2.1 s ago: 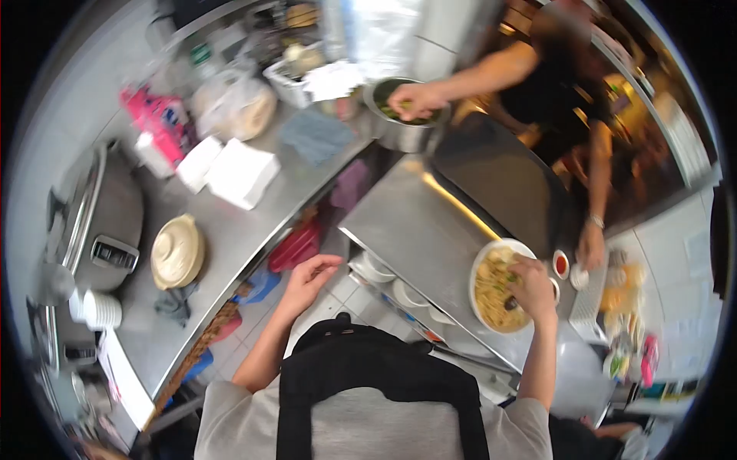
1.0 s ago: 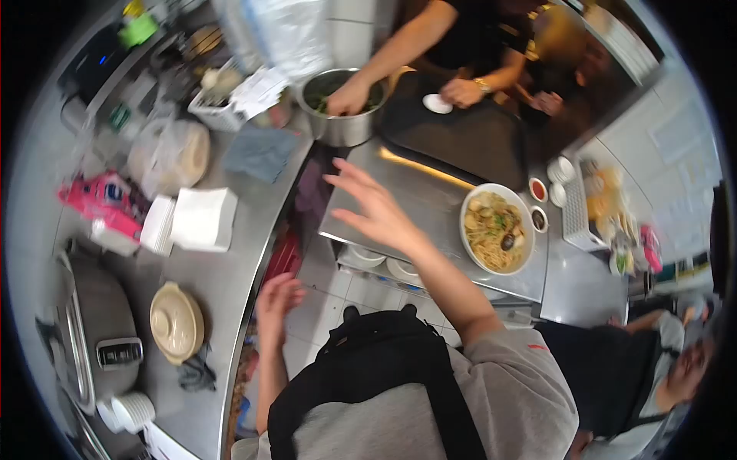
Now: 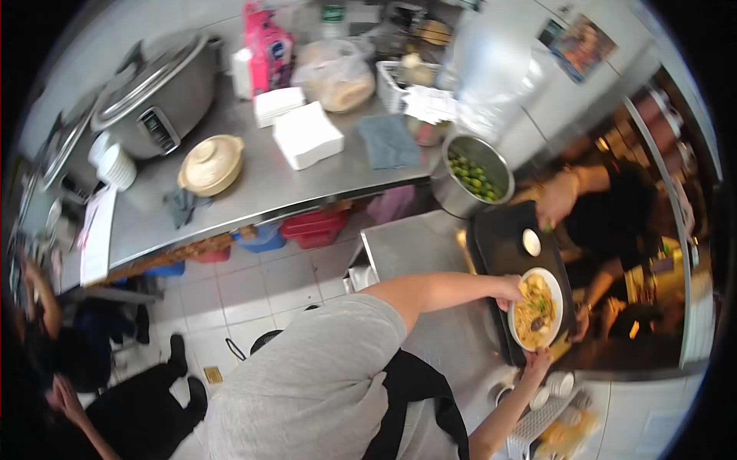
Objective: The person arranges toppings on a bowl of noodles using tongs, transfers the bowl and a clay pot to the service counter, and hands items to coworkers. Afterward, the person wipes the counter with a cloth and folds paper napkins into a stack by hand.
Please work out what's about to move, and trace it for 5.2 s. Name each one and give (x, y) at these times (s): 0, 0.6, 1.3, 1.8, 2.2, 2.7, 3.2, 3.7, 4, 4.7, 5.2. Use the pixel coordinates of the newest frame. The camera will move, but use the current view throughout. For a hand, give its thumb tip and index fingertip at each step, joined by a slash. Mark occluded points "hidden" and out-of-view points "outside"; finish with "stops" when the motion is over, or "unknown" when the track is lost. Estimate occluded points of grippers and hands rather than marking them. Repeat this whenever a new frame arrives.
beige clay pot with lid: (212, 164) (212, 164) (275, 184) (459, 353) (469, 365) stops
left hand: (519, 299)/(519, 291) (178, 179)/(176, 175) (244, 161)/(256, 155) (459, 313)/(468, 310) (467, 316)/(473, 304) (414, 285)/(422, 272) (550, 322)/(563, 304) (466, 456)/(473, 453) outside/(503, 446) (464, 446)/(487, 430) (501, 408)/(514, 402)
right hand: (537, 342)/(540, 335) (375, 224)/(369, 215) (299, 201)/(317, 175) (463, 381)/(478, 370) (643, 375)/(645, 370) unknown

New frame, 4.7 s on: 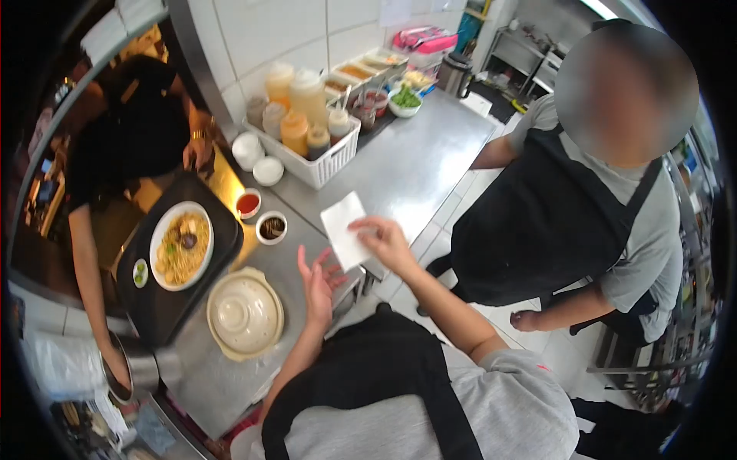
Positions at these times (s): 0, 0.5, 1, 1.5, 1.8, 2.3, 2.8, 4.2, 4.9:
beige clay pot with lid: (245, 314) (245, 314) (245, 314) (245, 314) (245, 314) (245, 314) (351, 228) (223, 342) (151, 324)
white paper napkin: (348, 231) (432, 97) (425, 141) (376, 155) (364, 219) (353, 224) hidden hidden hidden
white plate: hidden hidden (356, 228) (356, 228) (356, 228) (356, 228) hidden hidden (170, 344)
left hand: (333, 266)/(308, 242) (219, 346)/(218, 309) (184, 357)/(182, 344) (213, 336)/(212, 324) (211, 334)/(224, 325) (211, 329)/(226, 322) (309, 238)/(312, 230) (204, 353)/(193, 332) (133, 337)/(134, 331)
right hand: (365, 236)/(354, 224) (463, 129)/(439, 95) (443, 154)/(436, 135) (396, 166)/(383, 151) (380, 214)/(370, 208) (270, 275)/(268, 272) (383, 192)/(376, 201) (237, 314)/(244, 308) (141, 288)/(158, 287)

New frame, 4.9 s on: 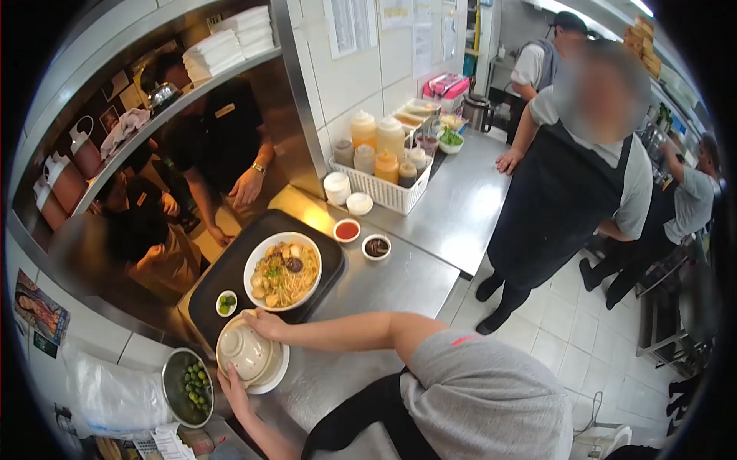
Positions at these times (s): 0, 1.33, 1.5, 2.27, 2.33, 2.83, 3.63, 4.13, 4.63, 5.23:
beige clay pot with lid: (248, 350) (233, 348) stops
white plate: (267, 370) (249, 367) stops
printed order ticket: hidden hidden hidden hidden outside (291, 427) (292, 424) (293, 425) (293, 428) (202, 427)
left hand: (227, 362)/(222, 359) (280, 412)/(268, 406) (303, 432)/(293, 424) outside outside (299, 422)/(268, 412) (320, 429)/(293, 416) (319, 430)/(286, 419) (318, 430)/(283, 421) outside
right hand: (242, 310)/(254, 313) (249, 337)/(232, 326) (125, 292)/(111, 280) unknown

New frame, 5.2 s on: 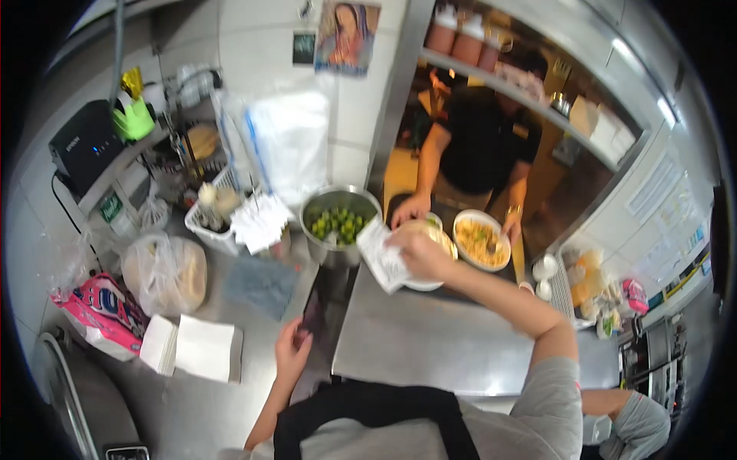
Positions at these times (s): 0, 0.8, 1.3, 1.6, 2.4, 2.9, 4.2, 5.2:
printed order ticket: (383, 254) outside hidden hidden hidden hidden hidden hidden
crumpled dark gray cloth: outside outside outside outside (167, 427) (152, 429) hidden hidden
left hand: (309, 335)/(302, 315) (288, 340)/(287, 331) (294, 371)/(298, 380) (346, 410)/(326, 396) (170, 436)/(159, 423) (159, 438)/(150, 427) (248, 387)/(255, 397) outside
right hand: (403, 245)/(390, 231) outside (303, 298)/(313, 303) (309, 408)/(289, 417) (239, 426)/(234, 428) (228, 424)/(224, 425) unknown

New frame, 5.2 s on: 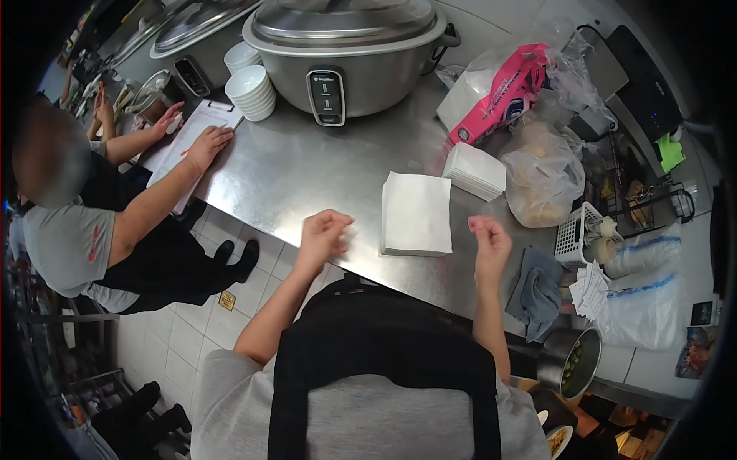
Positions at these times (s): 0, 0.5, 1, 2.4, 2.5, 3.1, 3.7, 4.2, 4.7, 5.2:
stack of unfolded white napkins: (417, 214) (417, 214) (417, 214) (417, 214) (417, 214) (417, 214) (417, 214) (436, 220) (429, 219) (429, 219)
left hand: (345, 215)/(353, 219) (292, 226)/(366, 211) (336, 203)/(348, 155) (418, 196)/(411, 150) (438, 210)/(437, 168) (431, 226)/(435, 197) (429, 232)/(437, 201) (380, 261)/(385, 222) (408, 254)/(413, 236) (407, 237)/(417, 229)
right hand: (469, 221)/(471, 211) (369, 171)/(346, 154) (344, 242)/(340, 180) (405, 212)/(407, 179) (400, 206)/(404, 173) (393, 202)/(401, 173) (391, 203)/(401, 174) (446, 240)/(457, 210) (443, 256)/(443, 243) (452, 242)/(448, 233)

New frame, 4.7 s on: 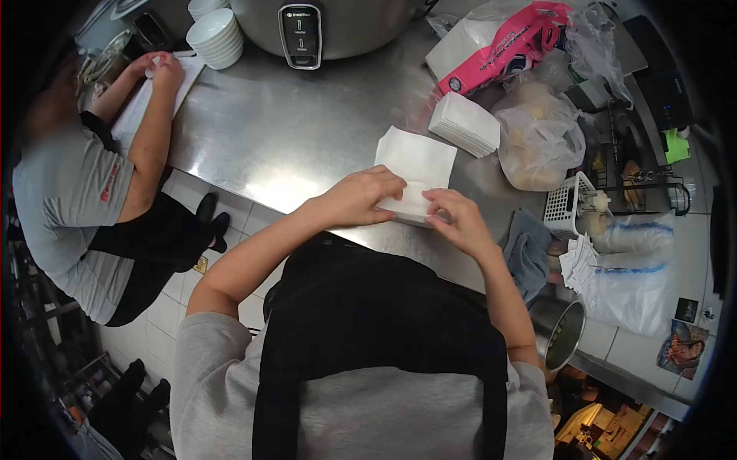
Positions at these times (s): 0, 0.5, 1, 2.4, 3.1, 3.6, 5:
white paper napkin: (412, 190) (419, 183) (417, 186) (421, 163) (416, 161) (396, 166) (465, 169)
left hand: (392, 212)/(399, 192) (392, 193)/(403, 184) (396, 209)/(407, 178) (428, 181)/(432, 147) (397, 190)/(389, 139) (385, 163)/(355, 119) (385, 183)/(388, 170)
right hand: (432, 216)/(432, 202) (442, 200)/(438, 191) (441, 199)/(440, 193) (445, 168)/(450, 168) (426, 204)/(440, 166) (442, 185)/(434, 161) (417, 190)/(419, 157)

